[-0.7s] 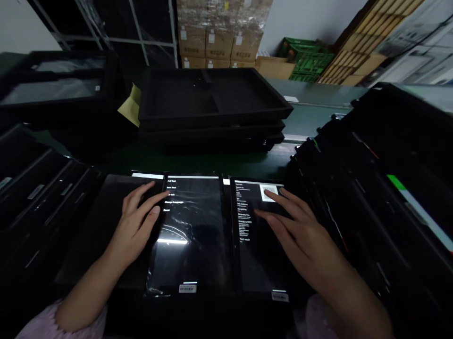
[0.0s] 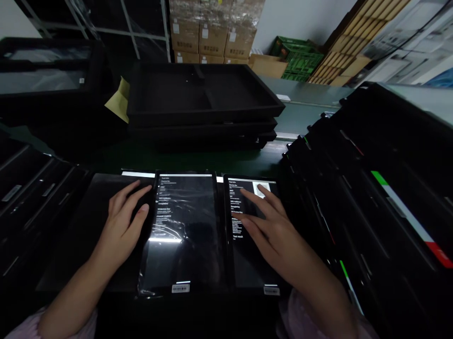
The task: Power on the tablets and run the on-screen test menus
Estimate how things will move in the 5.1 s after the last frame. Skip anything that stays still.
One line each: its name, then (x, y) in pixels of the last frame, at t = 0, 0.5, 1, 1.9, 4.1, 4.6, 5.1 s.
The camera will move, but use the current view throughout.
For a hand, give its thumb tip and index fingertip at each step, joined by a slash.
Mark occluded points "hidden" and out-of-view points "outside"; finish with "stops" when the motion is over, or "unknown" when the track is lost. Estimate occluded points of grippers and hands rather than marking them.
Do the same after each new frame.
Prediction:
left hand: (147, 203)/(150, 188) (149, 205)/(149, 188) (155, 205)/(146, 179) (153, 179)/(153, 162) unknown
right hand: (243, 220)/(230, 216) (256, 216)/(248, 227) (270, 195)/(257, 189) (269, 205)/(255, 210) unknown

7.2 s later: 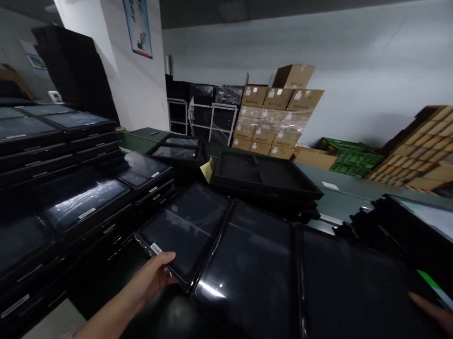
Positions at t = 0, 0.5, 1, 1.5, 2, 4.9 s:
black tray holding three tablets: (255, 268) (250, 267) (245, 266) stops
left hand: (178, 253)/(182, 256) (188, 251)/(191, 263) (228, 212)/(228, 203) (228, 208)/(227, 203) (226, 207)/(223, 199) (196, 188)/(187, 180)

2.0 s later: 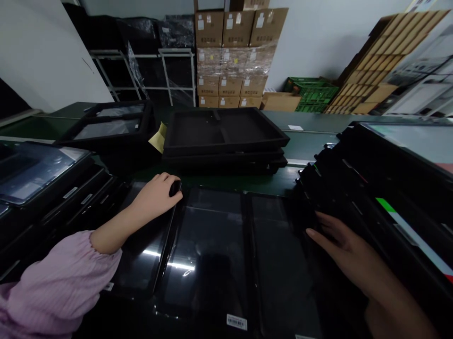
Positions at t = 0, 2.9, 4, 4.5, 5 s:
left hand: (180, 191)/(178, 180) (134, 180)/(127, 169) unknown
right hand: (307, 226)/(309, 213) (224, 265)/(216, 241) (211, 301)/(198, 291) (212, 322)/(191, 313) (214, 299)/(198, 284)

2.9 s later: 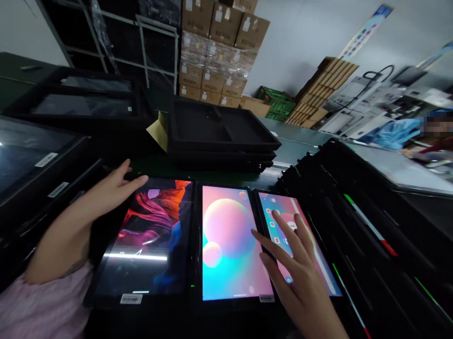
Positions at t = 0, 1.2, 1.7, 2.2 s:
right hand: (262, 253)/(251, 233) (252, 287)/(237, 281) (258, 305)/(235, 302) (255, 285)/(238, 274)

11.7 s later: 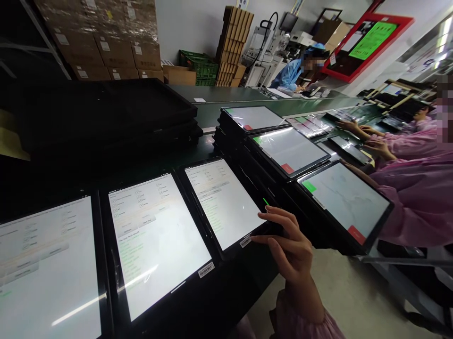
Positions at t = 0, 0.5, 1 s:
right hand: (270, 236)/(252, 239) (249, 238)/(234, 231) (201, 272)/(181, 269)

